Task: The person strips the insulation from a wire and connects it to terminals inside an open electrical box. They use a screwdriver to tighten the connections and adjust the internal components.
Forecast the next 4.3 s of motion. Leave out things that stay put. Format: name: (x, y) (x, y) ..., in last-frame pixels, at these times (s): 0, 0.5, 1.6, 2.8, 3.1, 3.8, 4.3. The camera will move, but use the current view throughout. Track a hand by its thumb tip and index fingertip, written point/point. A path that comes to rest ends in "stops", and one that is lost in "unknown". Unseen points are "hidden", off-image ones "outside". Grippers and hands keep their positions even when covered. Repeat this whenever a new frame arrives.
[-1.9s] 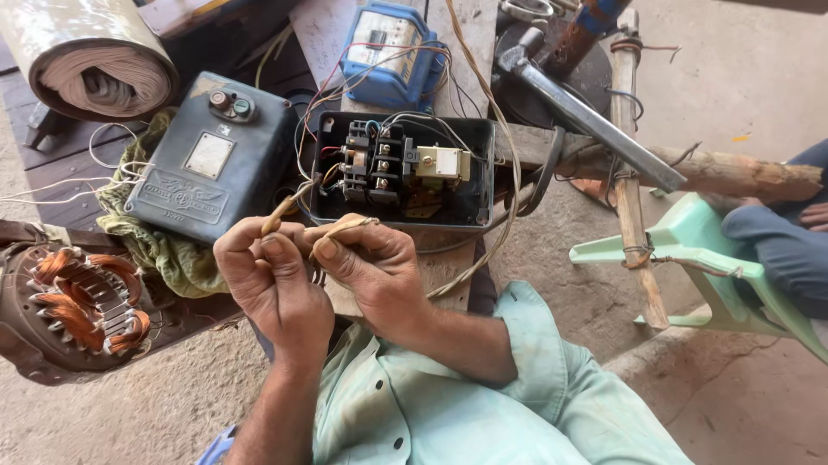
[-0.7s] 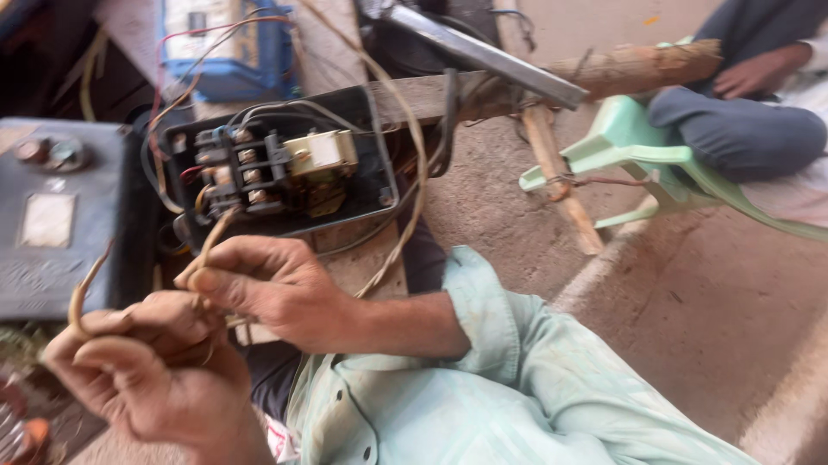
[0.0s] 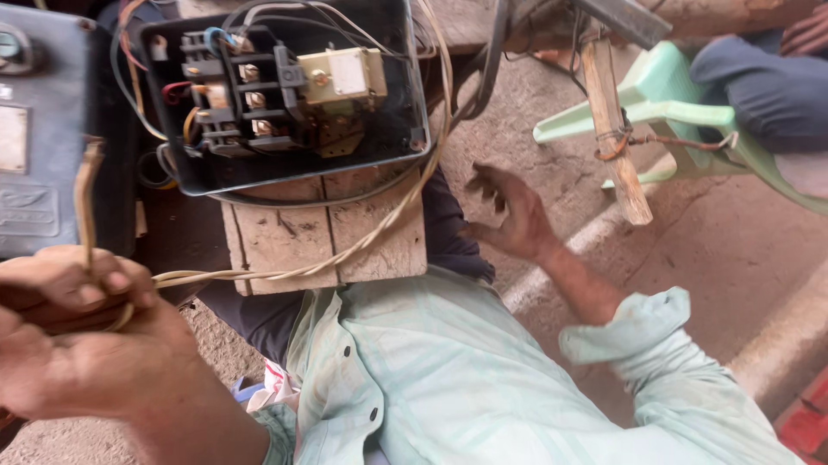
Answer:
beige twisted two-core wire: (278, 274) (287, 282) (194, 301) (133, 325) (170, 313) (166, 321) (177, 325)
left hand: outside/(85, 318) (9, 333)/(91, 321) outside outside (2, 115)/(3, 92) (6, 125)/(21, 105) outside/(18, 104)
right hand: (460, 232)/(475, 168) (487, 271)/(456, 193) (461, 277)/(431, 198) (436, 290)/(402, 212) (433, 296)/(399, 213) (450, 294)/(431, 233) (354, 332)/(311, 251)

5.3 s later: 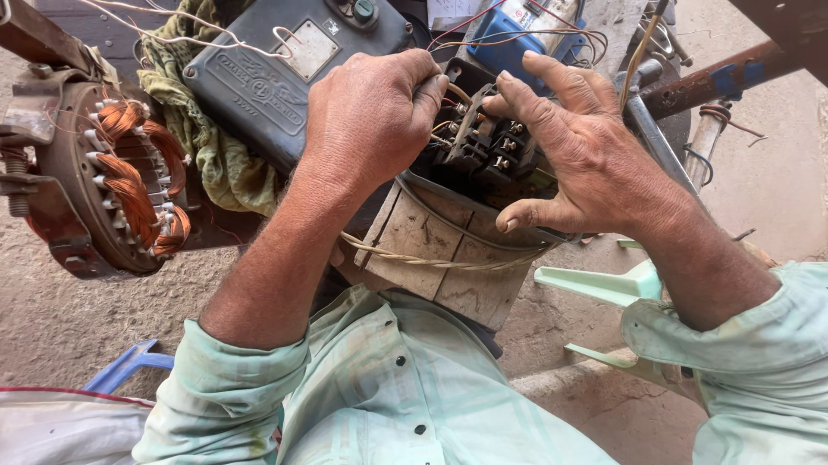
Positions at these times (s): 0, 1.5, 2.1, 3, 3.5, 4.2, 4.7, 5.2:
beige twisted two-core wire: (404, 258) (407, 242) (407, 243) (409, 240) (417, 240) (421, 235) (430, 234) (428, 233)
left hand: (444, 78)/(434, 82) (464, 94)/(455, 82) (467, 101)/(452, 86) (462, 90)/(451, 82) (458, 96)/(450, 91) (460, 89)/(451, 80) (477, 84)/(458, 84) (471, 85)/(456, 84)
right hand: (502, 236)/(507, 79) (498, 229)/(509, 73) (488, 257)/(497, 101) (500, 215)/(525, 63) (552, 167)/(556, 99) (553, 164)/(551, 141) (561, 175)/(557, 152) (559, 168)/(556, 148)

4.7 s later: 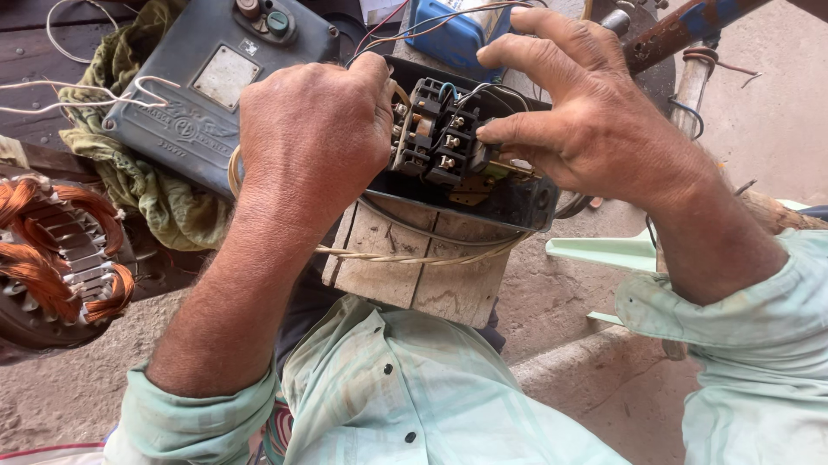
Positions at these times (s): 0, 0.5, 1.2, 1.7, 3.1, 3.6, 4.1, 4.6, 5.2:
beige twisted two-core wire: (362, 256) (361, 254) (357, 236) (358, 237) (362, 238) (368, 239) (355, 239) stops
left hand: (382, 87)/(363, 90) (377, 89)/(361, 90) (376, 65)/(364, 71) (375, 68)/(366, 72) (378, 62)/(370, 62) (395, 65)/(386, 63) (367, 67)/(362, 62) (364, 70)/(358, 61) (360, 72)/(358, 72)
right hand: (502, 167)/(490, 144) (498, 161)/(487, 141) (510, 142)/(481, 113) (505, 145)/(480, 117) (499, 128)/(476, 111) (508, 131)/(480, 110) (507, 132)/(483, 110) (504, 136)/(481, 116) (500, 142)/(481, 117)

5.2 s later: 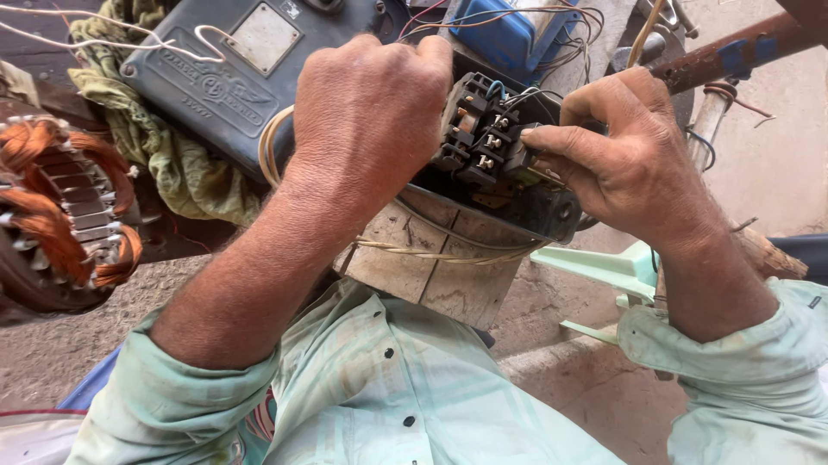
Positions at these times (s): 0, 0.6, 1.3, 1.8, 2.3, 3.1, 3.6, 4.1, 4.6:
beige twisted two-core wire: (382, 245) (388, 253) (385, 260) (389, 260) (384, 258) (393, 266) (393, 272) (395, 272) (397, 264)
left hand: (415, 73)/(413, 73) (437, 82)/(431, 76) (433, 85)/(430, 79) (434, 88)/(430, 81) (434, 88)/(426, 83) (434, 96)/(428, 91) (443, 98)/(433, 98) (444, 95)/(438, 89) (444, 89)/(441, 82)
right hand: (541, 164)/(530, 138) (550, 142)/(484, 139) (546, 165)/(506, 106) (545, 168)/(487, 111) (549, 166)/(492, 111) (554, 162)/(506, 101) (555, 196)/(477, 127) (555, 191)/(491, 135) (551, 188)/(568, 161)

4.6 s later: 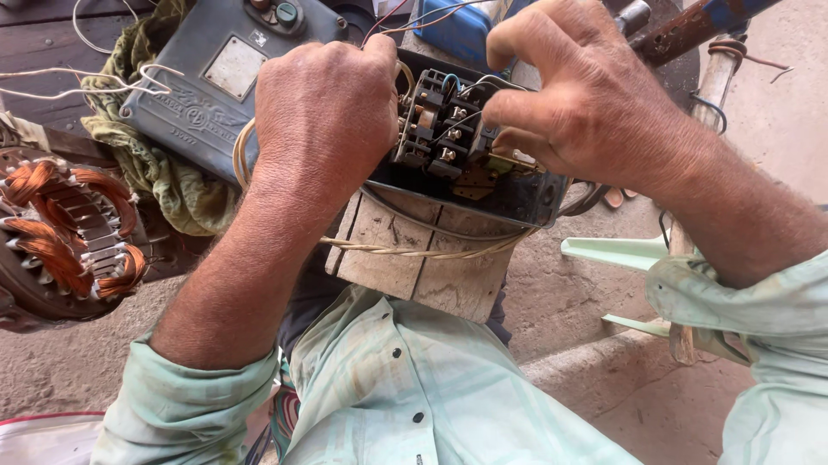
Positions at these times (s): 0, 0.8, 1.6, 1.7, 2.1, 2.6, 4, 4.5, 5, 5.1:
beige twisted two-core wire: (356, 247) (358, 241) (354, 248) (356, 248) (355, 242) (355, 221) (355, 212) (358, 211) stops
left hand: (375, 72)/(371, 66) (368, 65)/(366, 71) (371, 72)/(367, 69) (369, 66)/(365, 64) (363, 68)/(362, 66) (363, 53)/(361, 55) (362, 46)/(359, 41) (366, 43)/(362, 41) (394, 34)/(381, 32) (397, 26)/(388, 35)
right hand: (495, 155)/(499, 123) (487, 148)/(482, 120) (489, 158)/(479, 125) (505, 160)/(494, 130) (509, 115)/(495, 63) outside (480, 135)/(485, 88) (473, 133)/(479, 89) stops

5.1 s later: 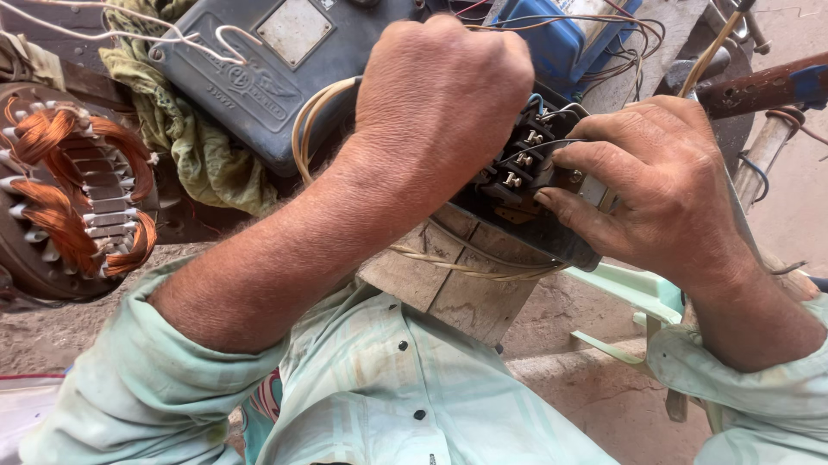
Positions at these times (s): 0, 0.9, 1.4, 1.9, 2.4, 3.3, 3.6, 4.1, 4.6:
beige twisted two-core wire: (408, 253) (407, 250) (406, 248) (404, 247) (406, 246) (433, 237) (440, 233) (438, 234) (431, 238)
left hand: (492, 69)/(480, 77) (498, 71)/(489, 77) (488, 84)/(481, 78) (489, 97)/(477, 78) (484, 85)/(476, 78) (478, 69)/(475, 74) (484, 69)/(482, 65) (482, 57)/(480, 63) (486, 58)/(486, 53)
right hand: (543, 199)/(564, 161) (543, 198)/(567, 159) (550, 201)/(571, 166) (542, 202)/(564, 165) (544, 198)/(564, 161) (659, 158)/(684, 126) (672, 146)/(685, 128) (615, 119)/(624, 88) (620, 151)/(626, 126)

